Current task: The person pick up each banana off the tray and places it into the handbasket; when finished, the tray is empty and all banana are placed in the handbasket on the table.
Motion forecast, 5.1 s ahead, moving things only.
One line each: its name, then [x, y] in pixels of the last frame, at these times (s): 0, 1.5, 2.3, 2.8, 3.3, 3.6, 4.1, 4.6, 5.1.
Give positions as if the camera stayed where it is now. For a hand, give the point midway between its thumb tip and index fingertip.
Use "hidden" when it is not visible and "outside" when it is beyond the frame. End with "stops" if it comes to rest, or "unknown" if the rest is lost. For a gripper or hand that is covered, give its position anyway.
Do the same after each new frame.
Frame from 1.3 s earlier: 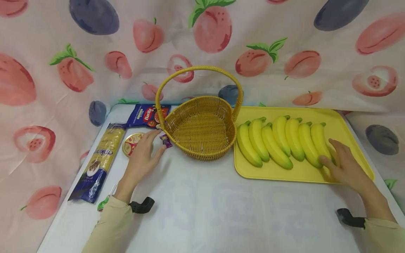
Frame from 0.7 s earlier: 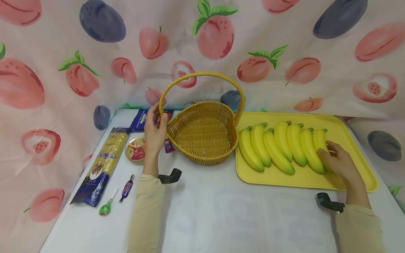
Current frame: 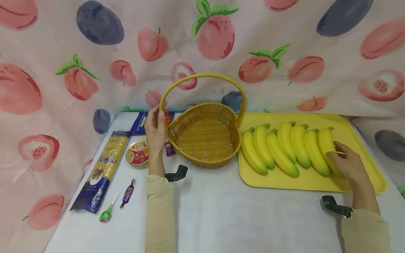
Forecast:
yellow banana: [328, 150] [262, 155] [223, 138] [207, 131] [197, 135] [193, 138] [188, 142] stops
right hand: [332, 145] [263, 152] [224, 132] [207, 125] [198, 133] [194, 134] [189, 141] [194, 133] [208, 132]

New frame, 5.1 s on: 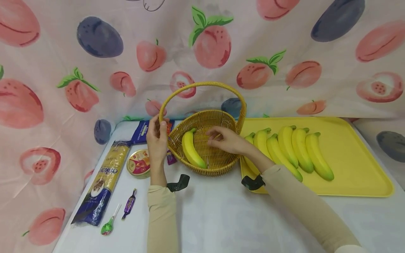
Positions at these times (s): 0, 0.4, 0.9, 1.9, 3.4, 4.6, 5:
yellow banana: [316, 157] [316, 157] [316, 157] [315, 153] [283, 149] [233, 148] [220, 137]
right hand: [208, 138] [233, 136] [272, 136] [315, 146] [284, 144] [236, 149] [219, 132]

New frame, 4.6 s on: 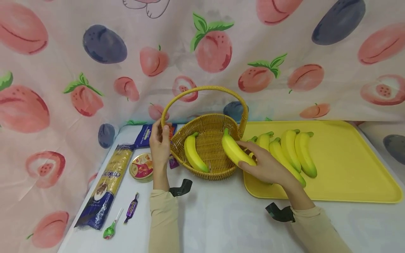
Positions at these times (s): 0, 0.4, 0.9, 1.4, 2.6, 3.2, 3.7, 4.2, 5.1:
yellow banana: [235, 151] [221, 140] [211, 140] [206, 148] stops
right hand: [238, 152] [221, 135] [208, 128] [205, 135] [207, 136] [230, 138] [264, 139] [296, 137] [304, 145]

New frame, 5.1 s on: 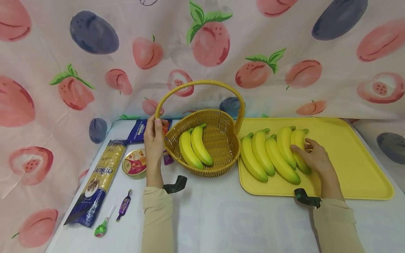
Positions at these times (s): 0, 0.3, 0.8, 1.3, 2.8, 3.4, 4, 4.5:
yellow banana: [299, 150] [299, 150] [296, 146] [285, 146] [242, 151] [225, 135] [215, 135] [211, 138]
right hand: [300, 142] [301, 141] [297, 140] [285, 142] [243, 150] [225, 126] [215, 122] [211, 136]

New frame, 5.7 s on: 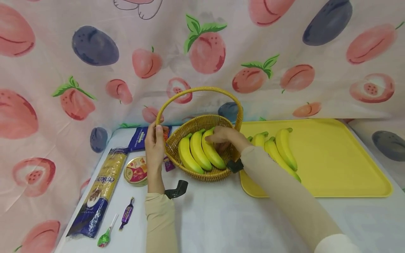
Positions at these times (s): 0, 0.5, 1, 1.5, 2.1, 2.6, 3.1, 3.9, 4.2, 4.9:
yellow banana: [284, 149] [284, 149] [284, 149] [284, 149] [285, 148] [285, 149] [281, 152] [264, 162] [253, 165] [228, 155]
right hand: [211, 140] [219, 137] [246, 139] [275, 137] [285, 139] [283, 141] [279, 142] [261, 154] [251, 157] [225, 148]

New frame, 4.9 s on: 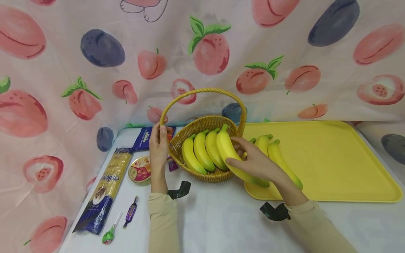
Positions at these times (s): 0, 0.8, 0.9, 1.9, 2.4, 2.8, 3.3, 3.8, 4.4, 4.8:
yellow banana: [230, 156] [206, 148] [204, 147] [191, 154] [187, 153] stops
right hand: [228, 149] [206, 136] [204, 135] [192, 140] [186, 139] [192, 138] [207, 137] [233, 139] [270, 148] [278, 160]

